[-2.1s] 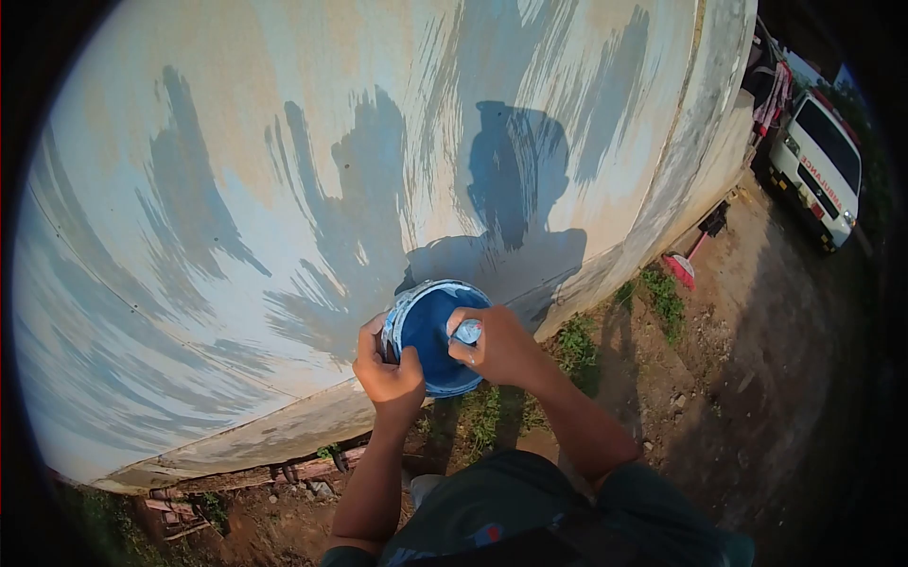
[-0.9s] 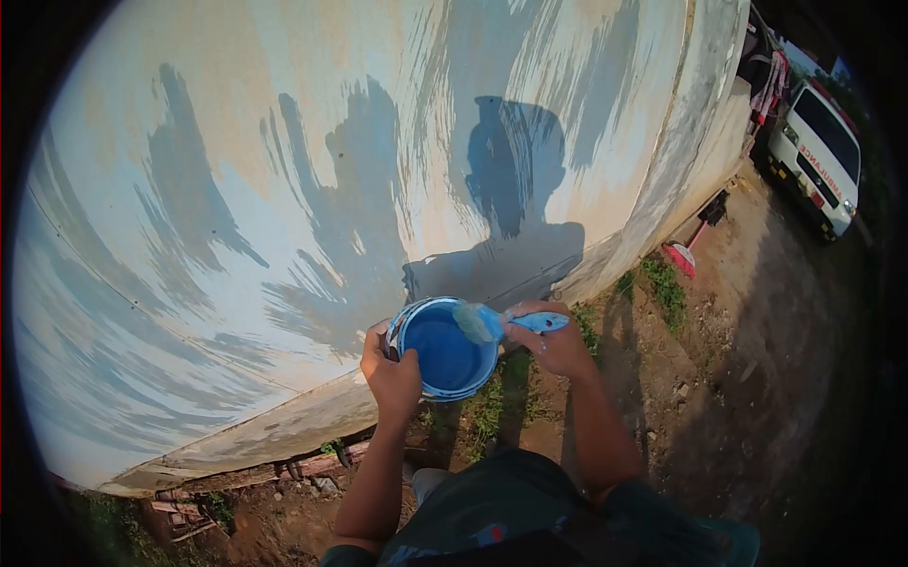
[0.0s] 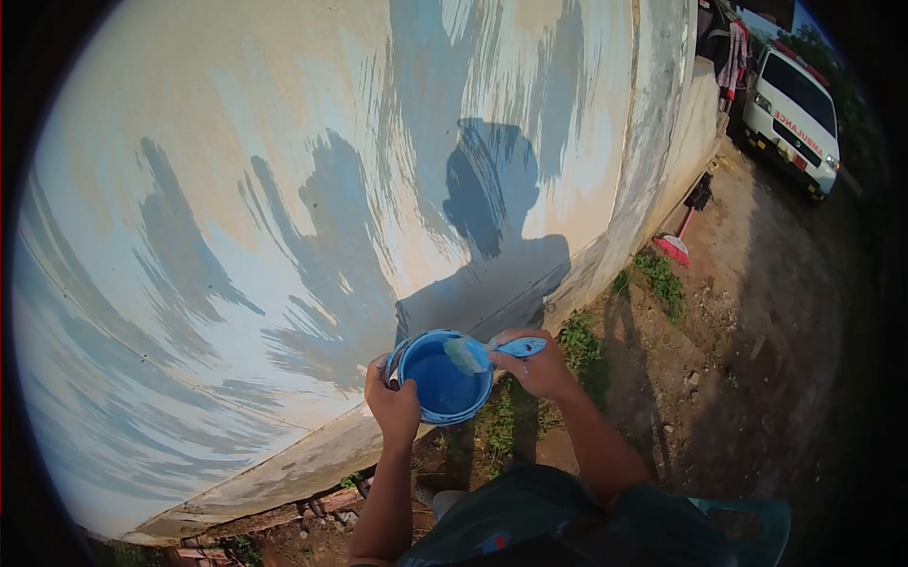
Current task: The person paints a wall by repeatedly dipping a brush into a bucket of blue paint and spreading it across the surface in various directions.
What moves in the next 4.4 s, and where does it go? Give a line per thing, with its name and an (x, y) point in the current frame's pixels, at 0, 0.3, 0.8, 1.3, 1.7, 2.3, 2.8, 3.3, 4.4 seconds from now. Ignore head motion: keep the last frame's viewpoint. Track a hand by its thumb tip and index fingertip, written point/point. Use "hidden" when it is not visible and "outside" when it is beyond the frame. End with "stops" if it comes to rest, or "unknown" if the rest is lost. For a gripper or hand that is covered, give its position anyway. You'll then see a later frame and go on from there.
bucket of blue paint: (443, 376) (419, 372) (295, 298) (181, 309) (145, 374) (134, 414) (144, 415) (151, 399) (219, 363)
blue-handled paintbrush: (494, 352) (450, 356) (215, 59) (246, 158) outside (167, 127) (184, 71) (261, 223) (295, 192)
left hand: (407, 381)/(395, 357) (376, 369)/(367, 339) (229, 290)/(223, 241) (116, 306)/(119, 255) (93, 374)/(90, 319) (96, 416)/(88, 372) (107, 411)/(99, 367) (110, 384)/(105, 340) (156, 383)/(139, 336)
right hand: (495, 355)/(496, 347) (462, 362)/(452, 349) (233, 82)/(207, 63) (270, 170)/(246, 159) (205, 4)/(191, 1) (188, 141)/(165, 138) (197, 77)/(181, 74) (282, 227)/(262, 227) (312, 209)/(297, 208)

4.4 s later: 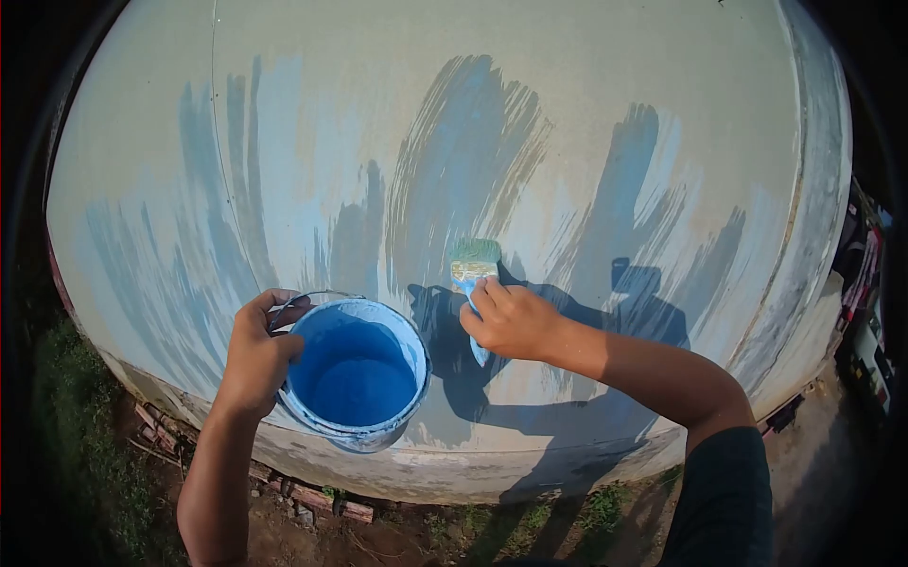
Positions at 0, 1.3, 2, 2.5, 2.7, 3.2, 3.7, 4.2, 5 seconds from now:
bucket of blue paint: (355, 371) (293, 408) (271, 416) (263, 421) (258, 423) (254, 438) (245, 419) (235, 350) (252, 333)
blue-handled paintbrush: (475, 291) (441, 252) (374, 311) (367, 301) (371, 341) (359, 357) (322, 359) (302, 101) (333, 97)
left hand: (296, 348)/(301, 307) (245, 387)/(254, 349) (233, 397)/(237, 364) (231, 401)/(236, 372) (226, 404)/(231, 375) (224, 422)/(228, 395) (218, 397)/(223, 371) (201, 329)/(209, 295) (216, 309)/(227, 276)
right hand: (480, 310)/(471, 304) (453, 275)/(440, 263) (380, 328)/(369, 318) (371, 331)/(359, 317) (376, 356)/(366, 347) (378, 379)/(356, 364) (331, 369)/(326, 363) (311, 120)/(304, 118) (340, 106)/(334, 95)

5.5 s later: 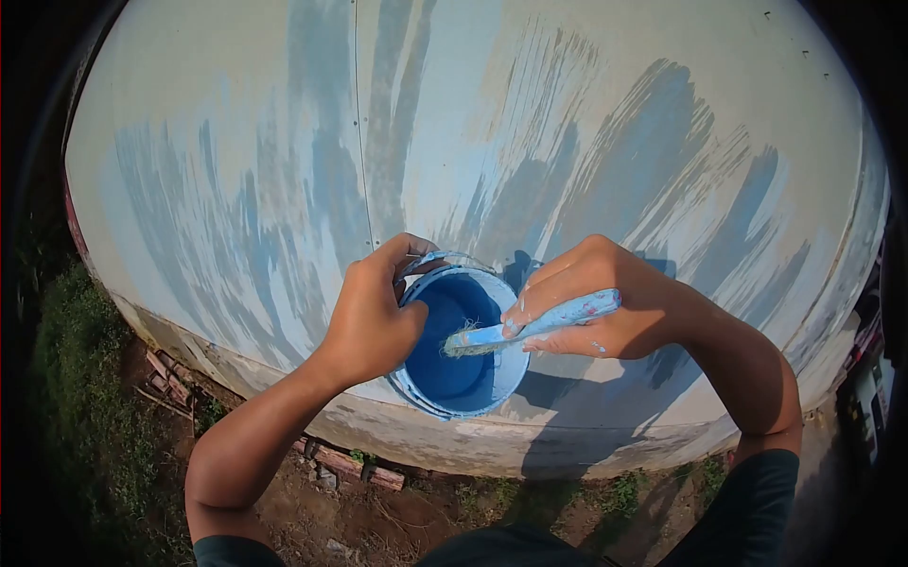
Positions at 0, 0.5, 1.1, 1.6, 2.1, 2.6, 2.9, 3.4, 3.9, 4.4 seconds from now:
bucket of blue paint: (458, 337) (478, 344) (497, 341) (493, 325) (495, 335) (511, 289) (519, 237) (496, 206) (451, 262) (493, 253)
blue-handled paintbrush: (525, 325) (483, 336) (486, 324) (537, 296) (540, 318) (602, 254) (650, 133) (550, 55) (550, 23) (633, 39)
left hand: (412, 308)/(433, 266) (434, 310)/(449, 267) (450, 307)/(467, 262) (434, 296)/(450, 247) (457, 289)/(466, 255) (473, 231)/(491, 194) (470, 162)/(488, 133) (441, 136)/(454, 114) (398, 199)/(416, 162) (437, 187)/(452, 147)
right hand: (541, 349)/(513, 326) (493, 346)/(478, 326) (485, 342)/(479, 323) (534, 311)/(536, 297) (545, 339)/(542, 320) (604, 279)/(598, 251) (656, 160)/(645, 131) (568, 71)/(551, 60) (564, 42)/(547, 30) (642, 66)/(634, 45)

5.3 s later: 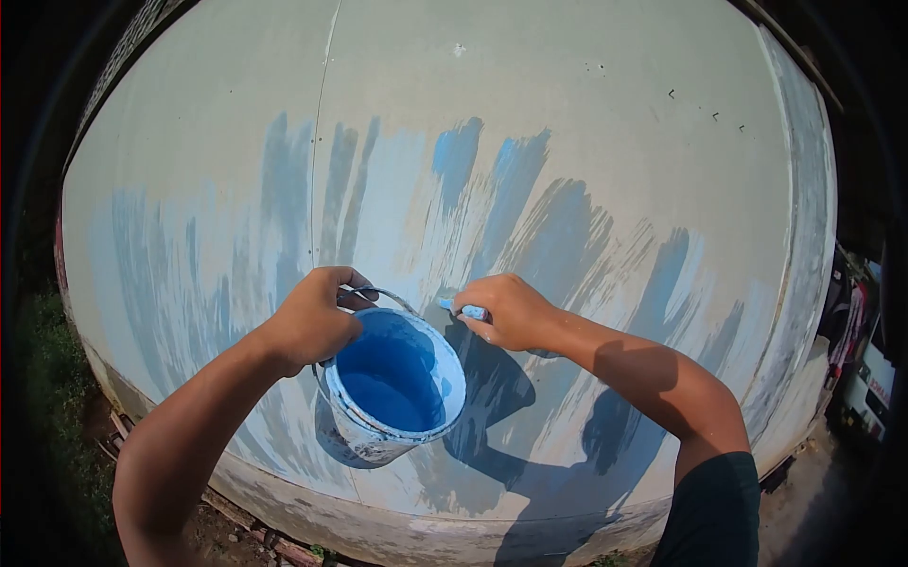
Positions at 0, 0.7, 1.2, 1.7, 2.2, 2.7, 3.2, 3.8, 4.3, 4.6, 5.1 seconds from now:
bucket of blue paint: (390, 383) (374, 385) (340, 390) (363, 384) (364, 384) (354, 372) (358, 374) (345, 376) (342, 374) (336, 372) (343, 378)
blue-handled paintbrush: (463, 308) (458, 308) (410, 293) (478, 175) (494, 214) (445, 284) (408, 220) (505, 146) (410, 239) (400, 212) (445, 339)
left hand: (351, 337)/(365, 300) (329, 343)/(338, 303) (299, 349)/(310, 315) (326, 349)/(343, 319) (330, 344)/(350, 311) (325, 326)/(346, 285) (318, 327)/(336, 285) (308, 330)/(332, 293) (305, 330)/(330, 297) (311, 325)/(332, 300) (309, 338)/(328, 308)
right hand: (468, 322)/(460, 311) (463, 315)/(453, 306) (416, 311)/(409, 302) (484, 193)/(474, 180) (495, 224)/(490, 211) (446, 294)/(445, 286) (407, 227)/(402, 215) (504, 151)/(510, 145) (422, 257)/(407, 248) (403, 219)/(400, 213) (458, 346)/(443, 338)

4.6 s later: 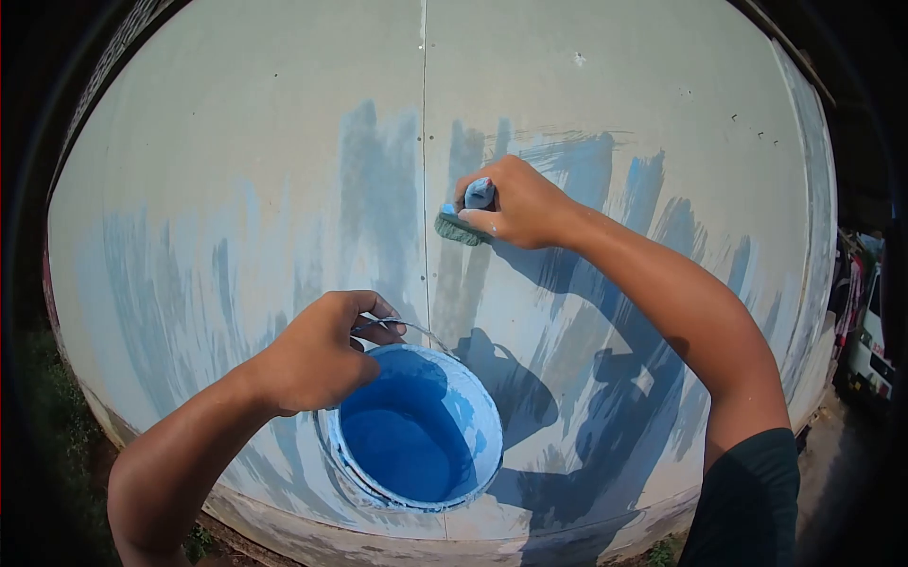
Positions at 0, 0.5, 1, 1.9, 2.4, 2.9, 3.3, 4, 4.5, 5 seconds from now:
bucket of blue paint: (414, 427) (421, 432) (427, 429) (412, 433) (420, 430) (423, 431) (430, 428) (412, 438) (443, 433) (430, 449)
blue-handled paintbrush: (467, 211) (523, 361) (502, 267) (491, 333) (534, 269) (557, 164) (541, 261) (519, 355) (543, 319) (500, 321)
left hand: (373, 369)/(392, 331) (371, 386)/(386, 341) (367, 385)/(375, 336) (364, 388)/(370, 342) (366, 384)/(370, 338) (367, 382)/(375, 336) (376, 381)/(385, 336) (367, 390)/(380, 354) (394, 388)/(408, 348) (378, 406)/(393, 366)
right hand: (472, 219)/(466, 212) (538, 367)/(521, 360) (507, 288)/(505, 286) (500, 342)/(489, 331) (551, 290)/(537, 281) (568, 181)/(560, 163) (556, 280)/(535, 260) (536, 367)/(517, 355) (563, 339)/(543, 330) (524, 335)/(500, 337)

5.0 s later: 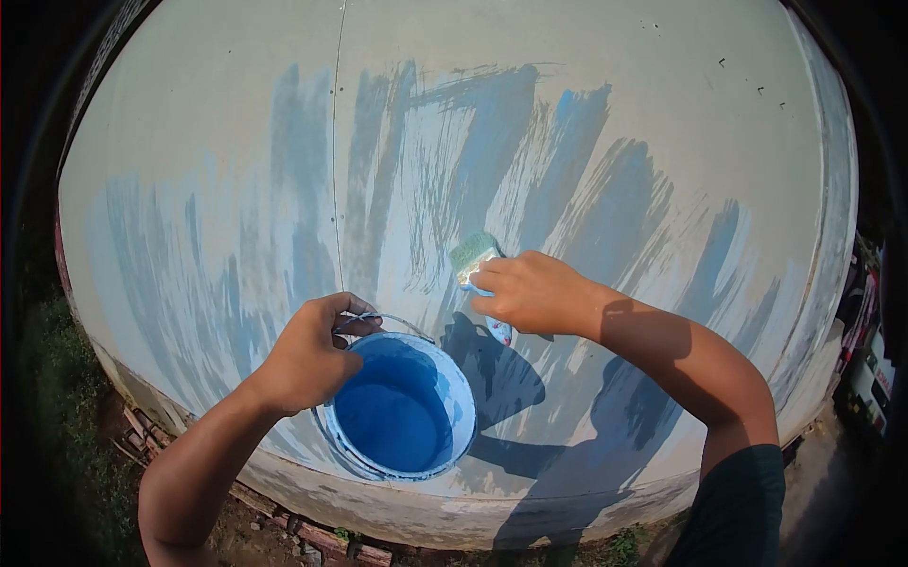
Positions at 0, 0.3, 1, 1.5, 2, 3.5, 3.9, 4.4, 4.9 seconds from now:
bucket of blue paint: (400, 405) (391, 402) (430, 390) (455, 416) (510, 432) (447, 477) (403, 496) (380, 498) (421, 504)
blue-handled paintbrush: (482, 281) (489, 264) (541, 136) (568, 250) (566, 330) (508, 233) (483, 352) (467, 429) (550, 418)
left hand: (353, 363)/(371, 323) (346, 360)/(363, 317) (381, 347)/(395, 306) (406, 377)/(411, 332) (462, 410)/(462, 367) (396, 457)/(400, 420) (351, 478)/(351, 442) (333, 484)/(330, 455) (375, 494)/(372, 467)
right hand: (506, 296)/(481, 297) (513, 279)/(488, 270) (548, 150)/(538, 137) (579, 263)/(570, 250) (574, 336)/(567, 326) (515, 253)/(502, 240) (494, 372)/(483, 355) (483, 448)/(468, 439) (549, 421)/(548, 411)

